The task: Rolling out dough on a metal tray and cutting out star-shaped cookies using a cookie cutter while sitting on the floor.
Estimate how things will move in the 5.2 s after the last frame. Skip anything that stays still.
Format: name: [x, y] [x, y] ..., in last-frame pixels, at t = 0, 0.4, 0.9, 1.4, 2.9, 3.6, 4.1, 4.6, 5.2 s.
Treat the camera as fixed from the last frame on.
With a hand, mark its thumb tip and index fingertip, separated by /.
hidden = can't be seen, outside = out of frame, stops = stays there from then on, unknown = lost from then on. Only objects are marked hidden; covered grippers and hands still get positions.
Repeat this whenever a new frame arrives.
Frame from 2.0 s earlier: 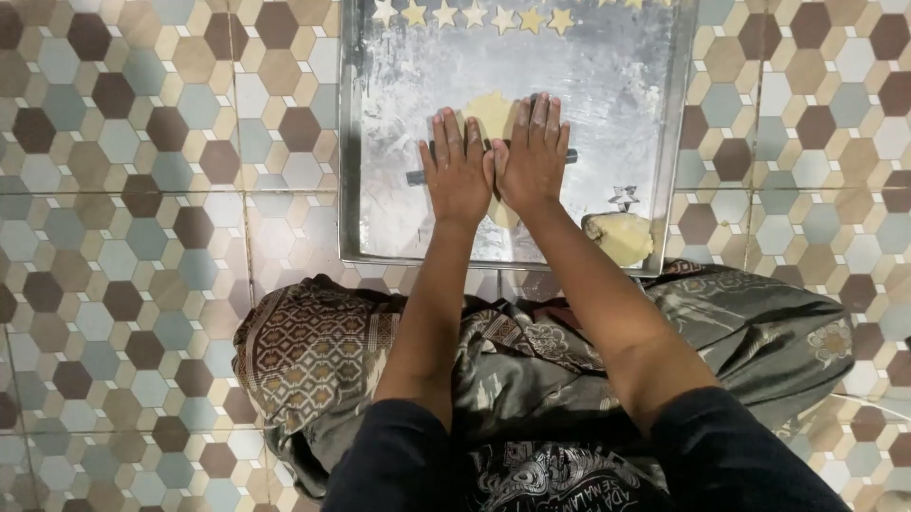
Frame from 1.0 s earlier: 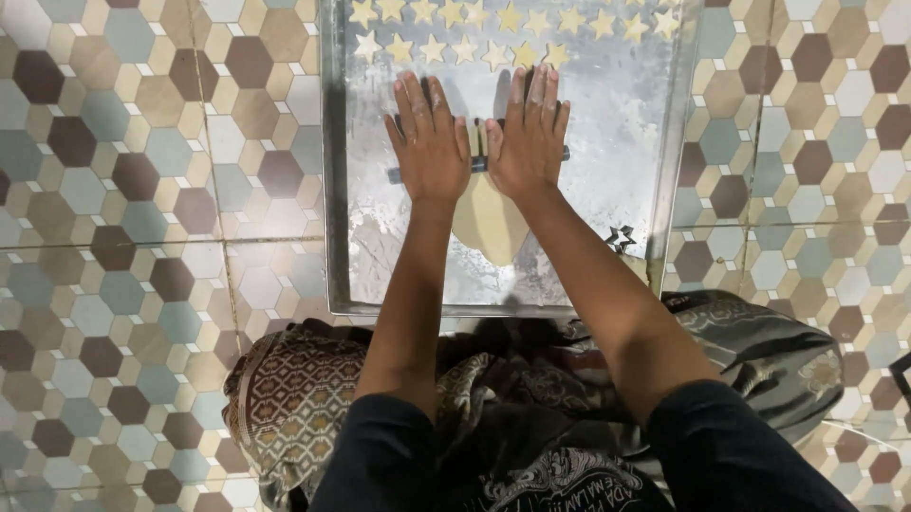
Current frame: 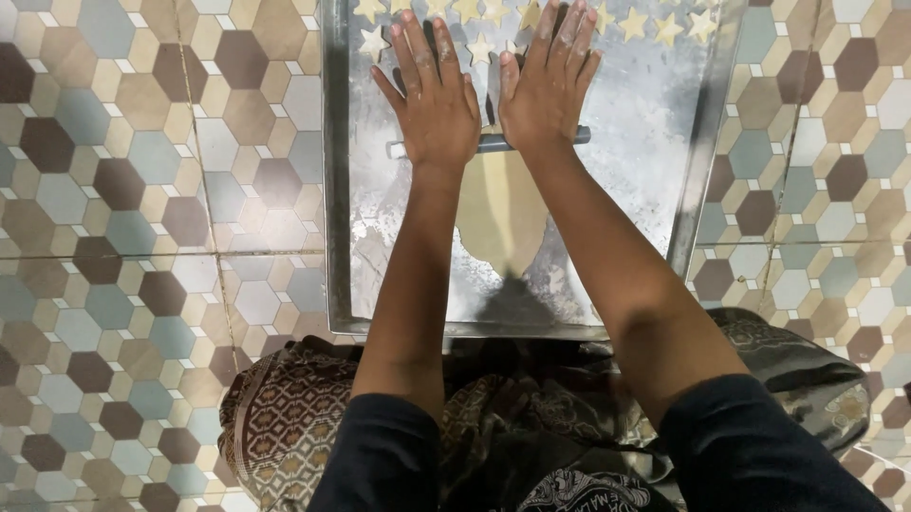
dark grey rolling pin: [488, 142] [490, 130] [488, 143] [494, 195] [493, 161] [493, 136] [494, 132] [493, 128] [488, 121]
left hand: [465, 76]/[435, 22] [463, 48]/outside [467, 92]/[439, 36] [487, 206]/[461, 162] [476, 116]/[448, 70] [459, 52]/[418, 18] [482, 65]/[450, 21] [480, 50]/[448, 11] [474, 42]/outside
right hand: [508, 52]/[556, 8] [508, 26]/outside [507, 63]/[557, 14] [501, 194]/[542, 148] [516, 105]/[563, 55] [503, 89]/[535, 30] [515, 68]/[553, 22] [522, 52]/[560, 15] [523, 38]/outside

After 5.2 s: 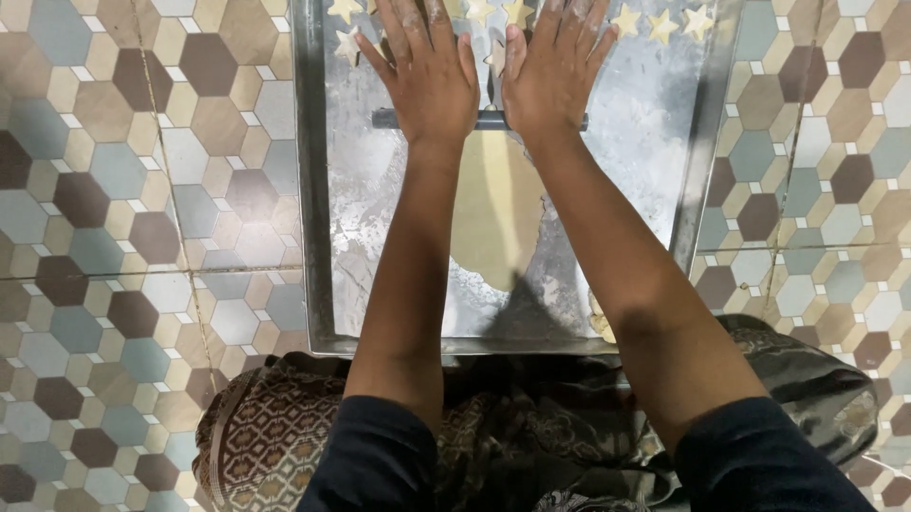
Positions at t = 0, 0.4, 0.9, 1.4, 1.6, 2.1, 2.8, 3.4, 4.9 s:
dark grey rolling pin: [480, 119] [479, 165] [484, 218] [479, 224] [481, 221] [482, 217] [483, 243] [481, 265] [477, 288]
flat sheet of yellow dough: [494, 199] [492, 208] [492, 213] [497, 217] [499, 215] [491, 210] [494, 205] [495, 237] [498, 228]
left hand: [463, 35]/outside [455, 145]/[429, 101] [481, 259]/[449, 205] [478, 188]/[459, 140] [480, 195]/[478, 144] [472, 149]/[448, 96] [463, 218]/[453, 174] [467, 216]/[466, 166] [460, 257]/[454, 210]
right hand: [515, 30]/outside [500, 141]/[542, 97] [490, 262]/[529, 203] [516, 247]/[534, 206] [518, 158]/[568, 108] [503, 157]/[550, 109] [490, 226]/[521, 176] [505, 229]/[539, 179] [511, 265]/[535, 220]

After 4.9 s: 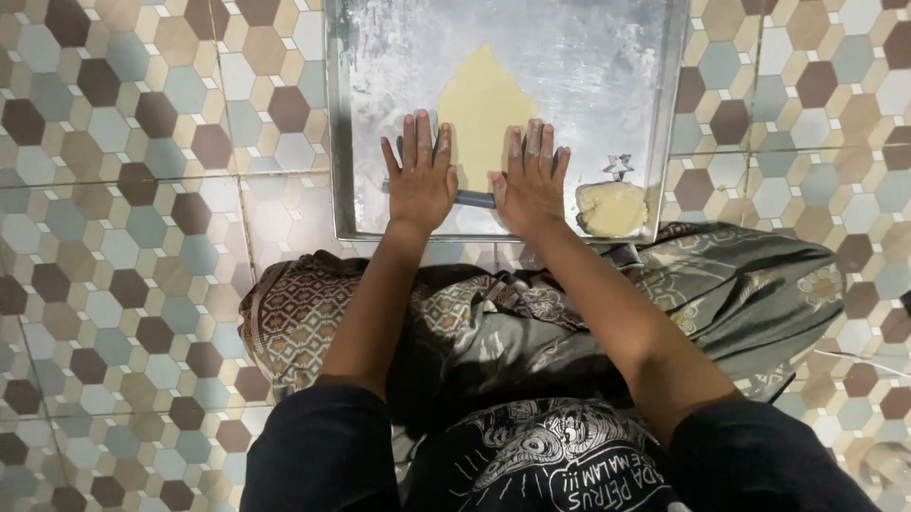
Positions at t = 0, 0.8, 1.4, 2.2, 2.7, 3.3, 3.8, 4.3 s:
dark grey rolling pin: [470, 198] [466, 204] [481, 187] [475, 145] [459, 142] [454, 127] [418, 115] [393, 120]
flat sheet of yellow dough: [483, 131] [482, 133] [482, 133] [492, 143] [492, 124] [490, 141] [490, 141] [492, 148]
left hand: [453, 167]/[447, 126] [456, 185]/[450, 144] [428, 202]/[430, 197] [449, 191]/[444, 195] [437, 200]/[436, 195] [430, 173]/[414, 164] [402, 159]/[389, 163] [421, 164]/[408, 158]
right hand: [496, 169]/[516, 131] [483, 194]/[505, 144] [524, 202]/[520, 187] [426, 110]/[422, 64] [392, 86]/[395, 34] [437, 48]/[461, 1] [544, 155]/[574, 121] [528, 122]/[547, 122]

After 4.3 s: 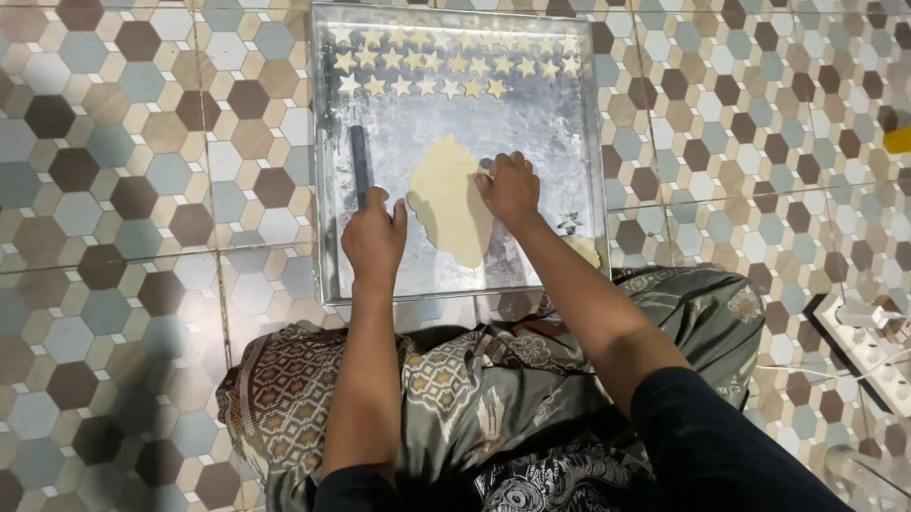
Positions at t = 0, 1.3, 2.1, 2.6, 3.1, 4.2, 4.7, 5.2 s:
dark grey rolling pin: [362, 178] [371, 181] [371, 181] [371, 181] [368, 175] [460, 192] [450, 194] [446, 190]
flat sheet of yellow dough: [451, 199] [446, 195] [465, 215] [454, 226] [478, 183] [467, 194] [461, 204] [462, 207]
left hand: [398, 207]/[385, 203] [412, 201]/[401, 206] [430, 202]/[422, 206] [435, 206]/[425, 209] [412, 186]/[399, 173] [437, 199]/[434, 183] [420, 158]/[396, 138] [442, 139]/[417, 109]
right hand: [480, 176]/[494, 176] [458, 169]/[462, 162] [507, 209]/[516, 220] [493, 215]/[489, 224] [509, 231]/[516, 227] [488, 171]/[497, 143] [474, 157]/[484, 126] [463, 136]/[483, 98]

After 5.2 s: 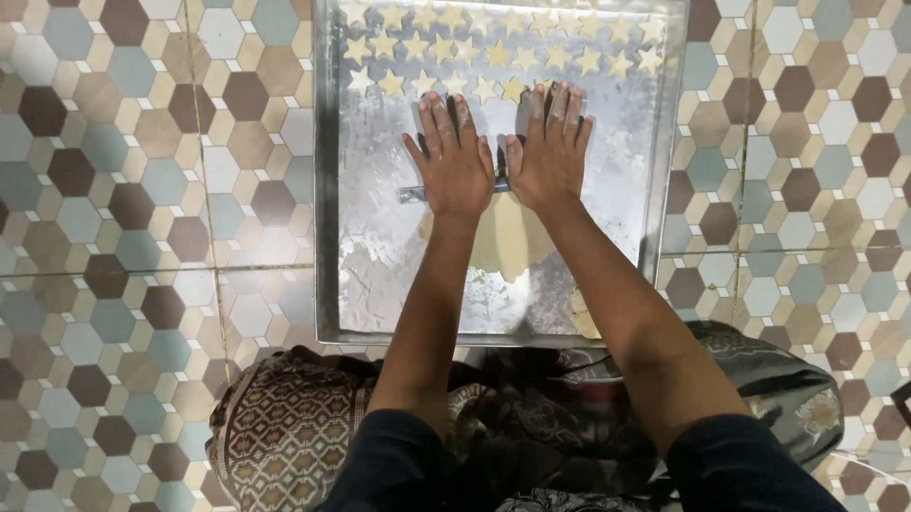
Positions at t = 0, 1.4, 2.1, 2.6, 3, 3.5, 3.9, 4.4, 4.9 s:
dark grey rolling pin: [488, 186] [493, 225] [487, 224] [488, 237] [486, 243] [484, 257] stops
left hand: [483, 139]/[455, 99] [502, 274]/[484, 231] [494, 211]/[470, 169] [490, 211]/[472, 169] [482, 232]/[483, 188] [486, 237]/[476, 197] [495, 258]/[484, 216] [504, 295]/[485, 249] [502, 305]/[482, 256]
right hand: [511, 138]/[544, 88] [516, 269]/[546, 225] [514, 201]/[549, 160] [519, 198]/[545, 155] [520, 217]/[547, 175] [515, 222]/[543, 185] [513, 240]/[543, 200] [506, 265]/[536, 226] [497, 283]/[530, 237]

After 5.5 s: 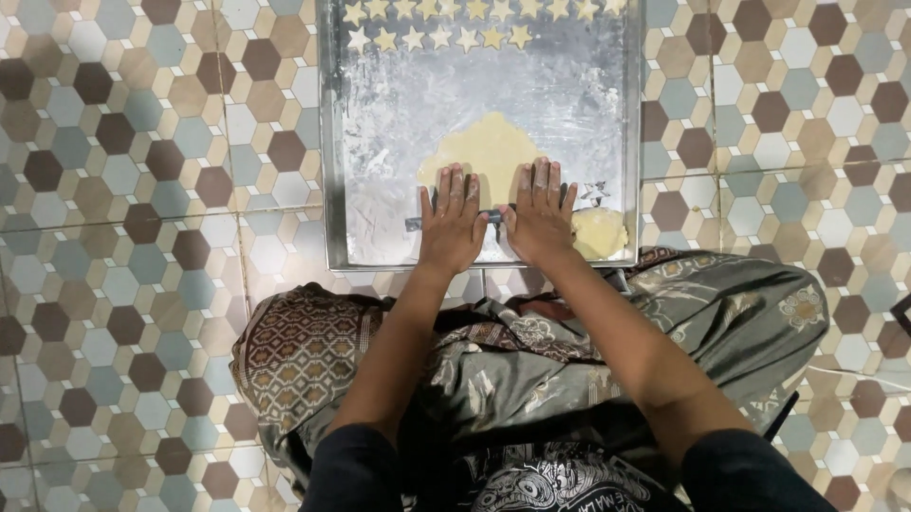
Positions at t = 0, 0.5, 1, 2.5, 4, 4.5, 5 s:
dark grey rolling pin: [481, 218] [481, 189] [481, 183] [482, 170] [477, 139] [476, 177] [480, 190]
left hand: [484, 212]/[474, 177] [472, 155]/[453, 123] [473, 137]/[447, 104] [464, 145]/[447, 112] [476, 105]/[455, 70] [496, 206]/[470, 165] [501, 228]/[474, 195]
right hand: [506, 203]/[528, 168] [500, 143]/[520, 107] [490, 134]/[512, 89] [499, 139]/[526, 101] [506, 72]/[545, 35] [495, 164]/[527, 128] [497, 208]/[524, 167]

